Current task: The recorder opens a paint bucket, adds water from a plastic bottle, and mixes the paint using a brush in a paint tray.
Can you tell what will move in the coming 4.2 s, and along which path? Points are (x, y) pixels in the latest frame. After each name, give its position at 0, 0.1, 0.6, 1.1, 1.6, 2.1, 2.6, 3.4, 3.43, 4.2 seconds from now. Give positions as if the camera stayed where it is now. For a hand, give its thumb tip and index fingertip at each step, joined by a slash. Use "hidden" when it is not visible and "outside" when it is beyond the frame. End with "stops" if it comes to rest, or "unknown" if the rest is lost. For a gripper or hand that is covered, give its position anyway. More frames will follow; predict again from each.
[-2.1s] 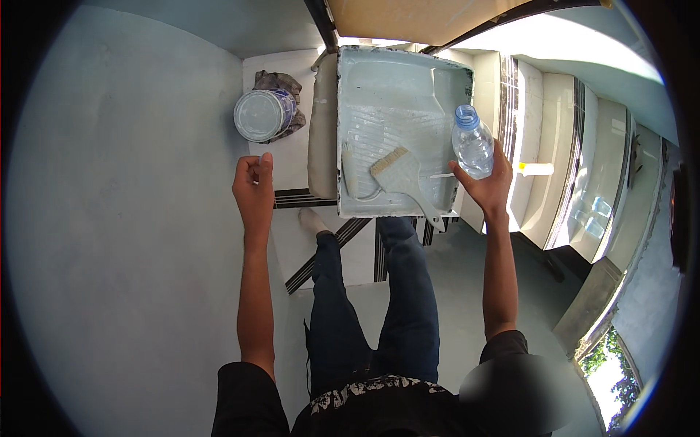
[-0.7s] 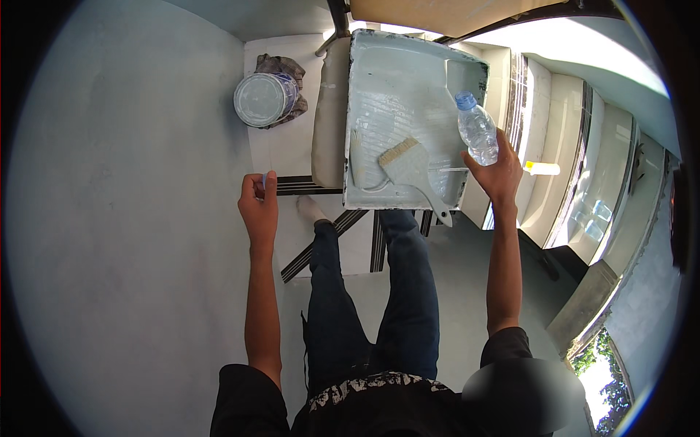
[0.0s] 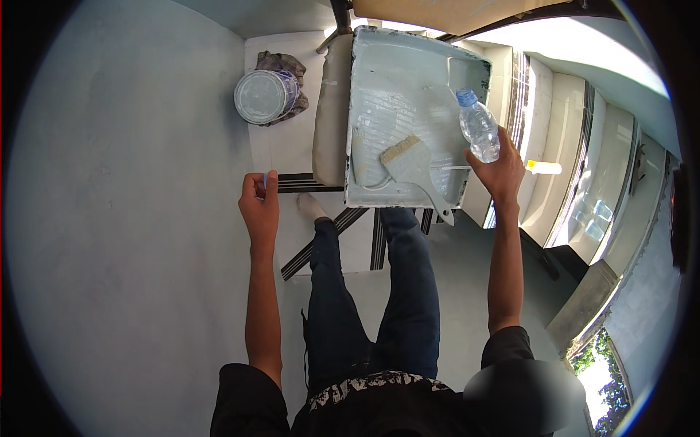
clear plastic water bottle: (479, 128) (479, 128) (479, 128) (478, 128) (483, 127) (455, 187) (249, 256) (267, 155) (268, 154) (264, 162)
blue bottle cap: (265, 179) (265, 179) (267, 181) (267, 184) (268, 185) (296, 229) (198, 280) (254, 162) (254, 161) (254, 168)
left hand: (273, 172)/(268, 183) (273, 173)/(268, 184) (273, 174)/(269, 185) (275, 176)/(270, 186) (276, 177)/(272, 186) (327, 235)/(299, 205) (239, 276)/(205, 262) (262, 163)/(258, 157) (262, 162)/(258, 155) (264, 170)/(255, 168)
right hand: (471, 154)/(494, 126) (471, 153)/(495, 126) (472, 154)/(495, 127) (472, 154)/(494, 126) (470, 153)/(494, 128) (422, 203)/(452, 158) (272, 254)/(261, 222) (259, 162)/(264, 146) (259, 160)/(264, 144) (266, 161)/(263, 149)

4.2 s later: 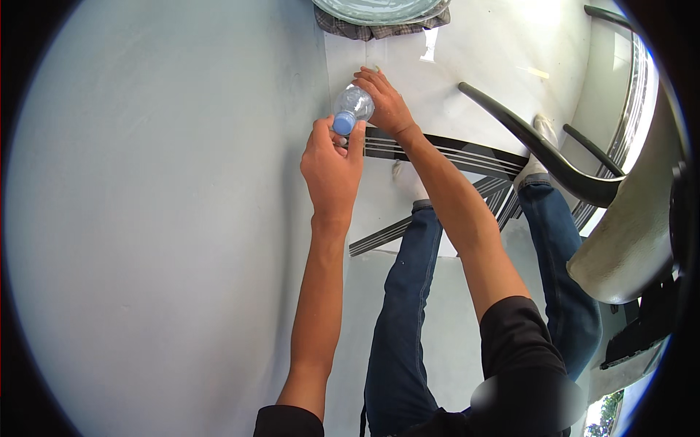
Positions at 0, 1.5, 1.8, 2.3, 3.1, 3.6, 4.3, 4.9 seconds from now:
clear plastic water bottle: (354, 106) (359, 92) stops
left hand: (361, 128)/(341, 120) (581, 298)/(576, 254) (614, 306)/(616, 271) (601, 311)/(595, 281) (585, 300)/(572, 284) (588, 300)/(573, 290) stops

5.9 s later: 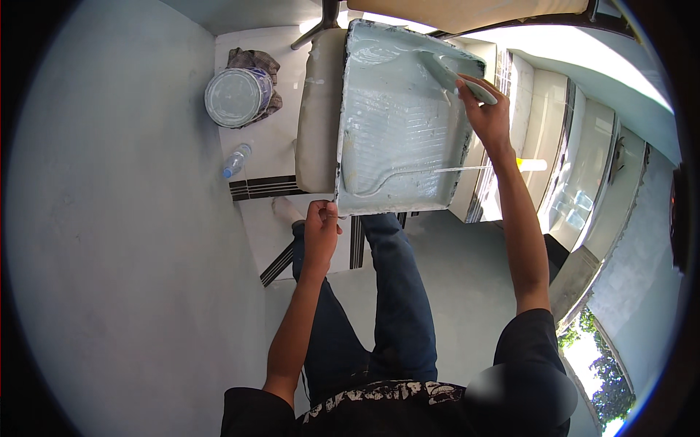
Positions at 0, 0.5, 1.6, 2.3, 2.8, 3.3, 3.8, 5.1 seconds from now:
wide gray paintbrush: (451, 76) (410, 65) (453, 75) (466, 94) (446, 124) (449, 124) (429, 128) (434, 72)
paint-coated roller tray: (407, 118) (406, 120) (408, 118) (412, 116) (403, 113) (386, 116) (367, 117) (389, 121)
left hand: (333, 202)/(334, 207) (332, 202)/(334, 207) (334, 203)/(333, 207) (344, 184)/(328, 172) (332, 130)/(314, 127) (301, 137)/(279, 138) (286, 145)/(261, 149) (321, 135)/(316, 139)
right hand: (459, 83)/(460, 74) (417, 71)/(415, 58) (463, 92)/(461, 76) (492, 97)/(485, 95) (470, 125)/(461, 124) (453, 127)/(444, 129) (435, 133)/(428, 133) (445, 87)/(440, 70)

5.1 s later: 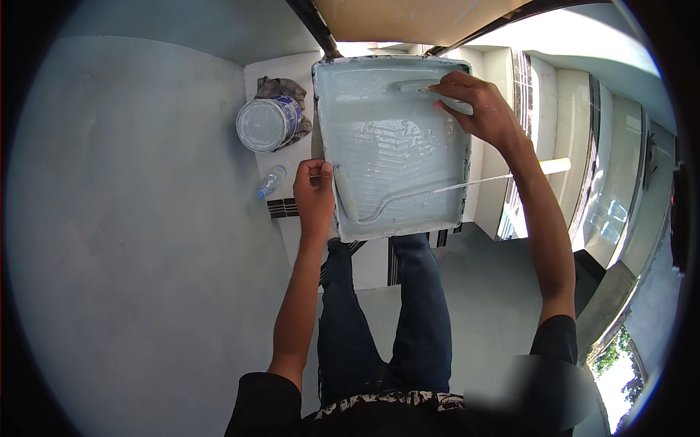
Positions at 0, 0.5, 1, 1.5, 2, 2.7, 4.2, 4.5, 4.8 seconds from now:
wide gray paintbrush: (427, 92) (434, 108) (397, 81) (364, 93) (388, 89) (422, 78) (462, 84) (460, 88) (434, 81)
right hand: (440, 106)/(432, 89) (442, 120)/(434, 102) (410, 98)/(398, 78) (401, 110)/(373, 94) (424, 114)/(392, 98) (436, 85)/(432, 73) (476, 76)/(476, 74) (470, 77)/(474, 86) (450, 69)/(450, 80)

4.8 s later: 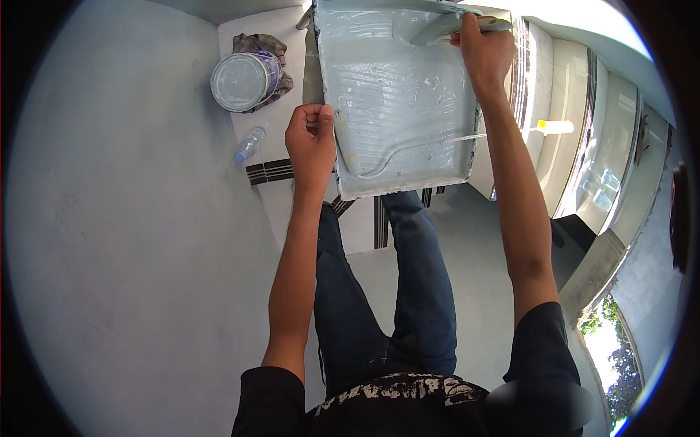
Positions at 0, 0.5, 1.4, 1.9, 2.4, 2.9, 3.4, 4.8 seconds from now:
wide gray paintbrush: (446, 27) (386, 28) (401, 67) (401, 78) (458, 48) (451, 74) (452, 65) (473, 120)
left hand: (330, 107)/(326, 114) (331, 107)/(327, 114) (335, 107)/(330, 113) (332, 106)/(326, 114) (332, 106)/(327, 114) (332, 107)/(325, 115) (333, 107)/(330, 112) (243, 243)/(240, 244)
right hand: (466, 17)/(463, 29) (416, 23)/(410, 29) (424, 115)/(404, 79) (425, 133)/(409, 95) (476, 70)/(476, 60) (479, 78)/(473, 76) (463, 92)/(461, 69) (495, 147)/(493, 129)

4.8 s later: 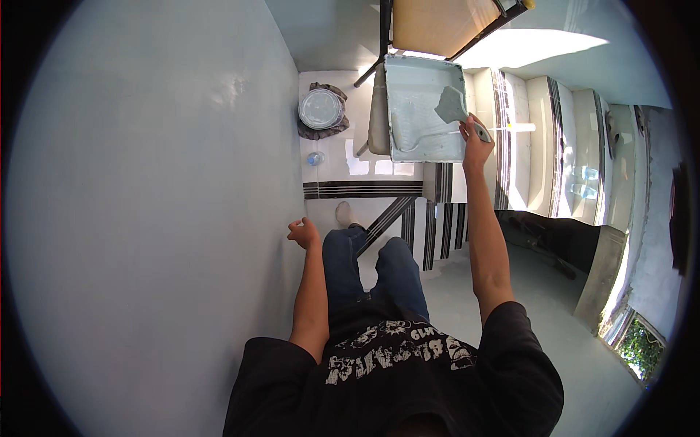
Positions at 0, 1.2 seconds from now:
left hand: (302, 219)/(296, 223) (312, 326)/(308, 327)

